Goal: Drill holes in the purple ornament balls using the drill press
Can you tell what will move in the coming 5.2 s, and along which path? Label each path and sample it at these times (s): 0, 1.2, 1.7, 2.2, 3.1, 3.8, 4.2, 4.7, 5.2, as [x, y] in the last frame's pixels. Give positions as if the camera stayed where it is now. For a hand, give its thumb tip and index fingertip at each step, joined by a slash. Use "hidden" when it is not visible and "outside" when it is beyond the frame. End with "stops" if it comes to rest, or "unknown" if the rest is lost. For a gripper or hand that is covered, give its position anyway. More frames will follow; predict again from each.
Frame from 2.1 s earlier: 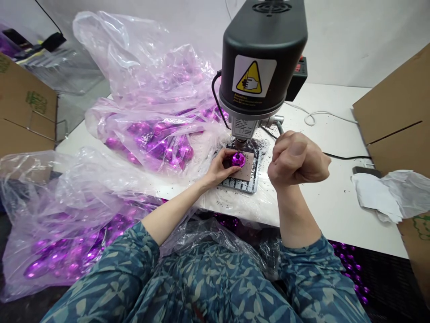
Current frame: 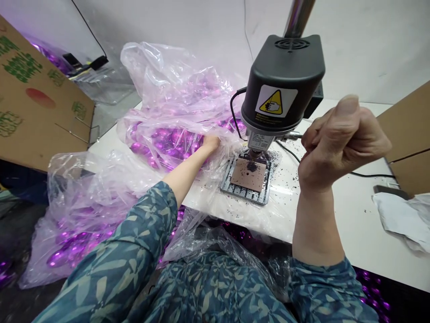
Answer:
drill press feed lever: [296, 136] [306, 140] [305, 141] [300, 143] [297, 146] [302, 141] [296, 141] stops
purple ornament ball: hidden [245, 165] [248, 168] [250, 170] [250, 170] [245, 177] hidden hidden hidden
left hand: [222, 138]/[225, 136] [249, 173]/[245, 158] [252, 174]/[244, 163] [254, 178]/[246, 166] [254, 178]/[247, 166] [252, 183]/[245, 174] [239, 263]/[248, 258] [220, 160]/[220, 155] [205, 164]/[208, 158]
right hand: [352, 99]/[313, 147] [355, 113]/[320, 152] [345, 117]/[319, 156] [328, 132]/[312, 167] [304, 163]/[300, 185] [349, 96]/[320, 137] [350, 105]/[320, 143] [346, 110]/[313, 152] [347, 113]/[312, 152]

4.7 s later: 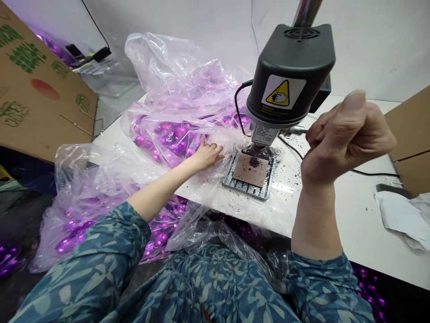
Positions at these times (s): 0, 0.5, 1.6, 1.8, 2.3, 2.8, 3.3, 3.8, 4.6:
drill press feed lever: [301, 131] [303, 131] [311, 133] [312, 133] [310, 132] [304, 137] [303, 141] [309, 132] [303, 130]
purple ornament ball: hidden [204, 148] [246, 161] [248, 162] [251, 166] [251, 166] [252, 166] [251, 229] hidden
left hand: [223, 156]/[222, 150] [207, 159]/[210, 153] [251, 167]/[243, 155] [253, 170]/[246, 157] [254, 175]/[251, 160] [255, 176]/[251, 160] [255, 176]/[251, 160] [252, 244]/[255, 226] unknown
right hand: [356, 100]/[319, 146] [357, 103]/[318, 146] [346, 110]/[324, 151] [357, 111]/[326, 150] [347, 113]/[322, 152] [320, 143]/[305, 172] [308, 153]/[299, 176] [358, 93]/[330, 136] [361, 92]/[322, 144]

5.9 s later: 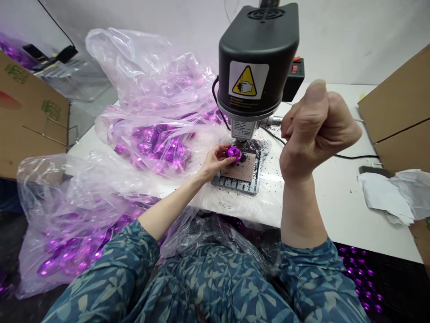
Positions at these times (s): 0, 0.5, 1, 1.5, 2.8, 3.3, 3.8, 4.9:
drill press feed lever: [282, 121] [282, 122] [279, 125] [278, 130] [274, 120] [273, 120] [277, 121] [280, 124]
left hand: [237, 159]/[230, 147] [242, 170]/[238, 154] [242, 169]/[237, 155] [243, 169]/[237, 155] [227, 224]/[232, 226] unknown
right hand: [313, 85]/[297, 135] [312, 90]/[298, 138] [301, 114]/[290, 154] [286, 142]/[283, 167] [319, 78]/[293, 138] [314, 83]/[294, 138] [317, 88]/[298, 141] [308, 102]/[298, 147]

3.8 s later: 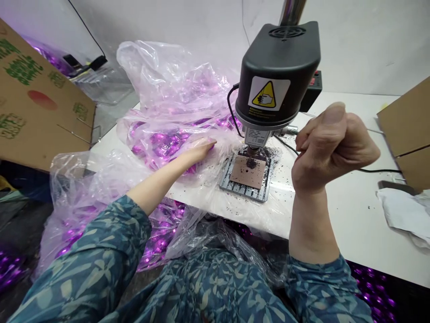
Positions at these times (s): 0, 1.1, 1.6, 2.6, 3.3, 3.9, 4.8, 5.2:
drill press feed lever: [293, 132] [296, 135] [293, 138] [296, 138] [290, 133] [292, 132] [299, 134] [302, 135]
left hand: [213, 151]/[215, 144] [250, 175]/[248, 160] [252, 176]/[248, 161] [253, 175]/[245, 161] [224, 191]/[230, 190] unknown
right hand: [337, 105]/[314, 152] [327, 117]/[313, 159] [310, 146]/[295, 174] [315, 135]/[298, 165] [342, 84]/[311, 131] [348, 88]/[309, 144] [336, 100]/[310, 148] [335, 108]/[309, 148]

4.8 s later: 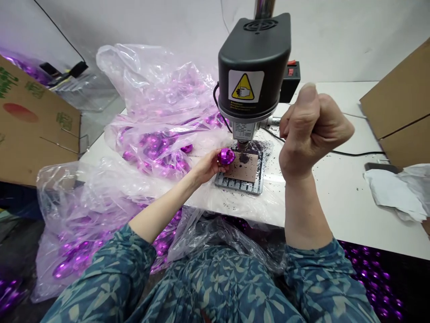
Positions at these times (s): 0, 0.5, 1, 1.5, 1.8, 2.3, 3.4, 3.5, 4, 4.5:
drill press feed lever: [279, 123] [282, 123] [282, 123] [280, 124] [279, 128] [277, 133] [274, 121] [274, 120] [277, 121] [279, 122]
purple ornament ball: [226, 157] [234, 159] [239, 161] [241, 162] [242, 162] [241, 163] hidden hidden hidden hidden
purple ornament ball: [187, 149] [187, 149] [187, 149] [187, 149] [187, 149] [187, 149] [185, 144] [190, 146] [223, 158] [235, 158]
left hand: [224, 148]/[229, 150] [239, 161]/[234, 153] [244, 167]/[241, 155] [246, 168]/[239, 156] [246, 168]/[239, 156] [247, 168]/[240, 156] [191, 151]/[195, 145] [197, 151]/[200, 144] [221, 153]/[221, 152] [235, 158]/[230, 152]
right hand: [306, 86]/[292, 135] [304, 93]/[291, 135] [305, 99]/[290, 135] [298, 112]/[290, 149] [292, 134]/[282, 161] [276, 152]/[278, 172] [306, 83]/[292, 137] [307, 82]/[296, 138] [302, 92]/[294, 139] [302, 94]/[293, 136]

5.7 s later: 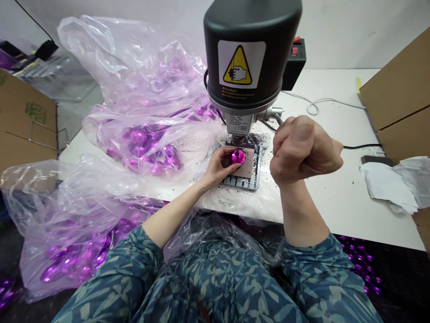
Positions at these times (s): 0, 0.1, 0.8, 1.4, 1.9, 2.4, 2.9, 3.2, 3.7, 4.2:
drill press feed lever: [278, 119] [277, 122] [282, 112] [272, 109] [275, 109] [276, 112] [284, 112] [284, 112] [278, 117] [278, 122]
purple ornament ball: [238, 157] [237, 157] [231, 169] hidden hidden hidden hidden hidden hidden hidden
purple ornament ball: hidden hidden hidden hidden hidden [211, 153] [230, 155] [237, 157] stops
left hand: [243, 164]/[234, 152] [243, 164]/[234, 153] [240, 175]/[230, 164] [214, 187]/[226, 185] unknown
right hand: [295, 126]/[282, 158] [290, 135]/[282, 161] unknown

